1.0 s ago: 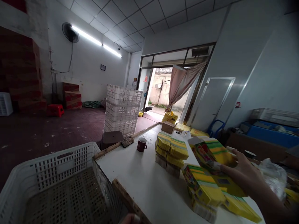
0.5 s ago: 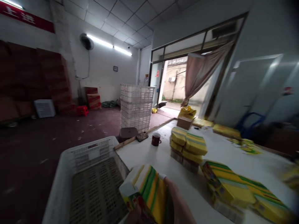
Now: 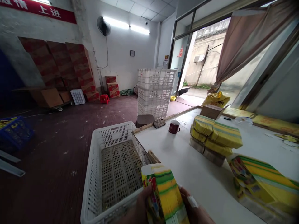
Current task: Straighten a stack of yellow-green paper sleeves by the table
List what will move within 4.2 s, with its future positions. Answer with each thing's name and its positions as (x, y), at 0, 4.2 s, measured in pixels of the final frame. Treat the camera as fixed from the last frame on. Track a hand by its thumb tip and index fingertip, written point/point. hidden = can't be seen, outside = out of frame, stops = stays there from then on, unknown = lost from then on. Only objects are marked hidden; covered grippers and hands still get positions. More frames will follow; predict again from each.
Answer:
stack of yellow-green paper sleeves: (163, 195) outside
left hand: (154, 181)/(175, 189) outside
right hand: (188, 193)/(174, 185) outside

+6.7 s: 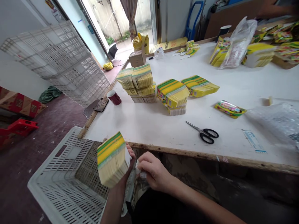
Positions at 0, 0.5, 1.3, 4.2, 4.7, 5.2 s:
stack of yellow-green paper sleeves: hidden (110, 151) (121, 153) hidden (123, 155) (126, 128)
right hand: (144, 173)/(139, 179) (142, 173)/(140, 172) (141, 158)/(131, 158) (154, 167)/(143, 145) (123, 180)/(127, 132) (135, 144)/(125, 114)

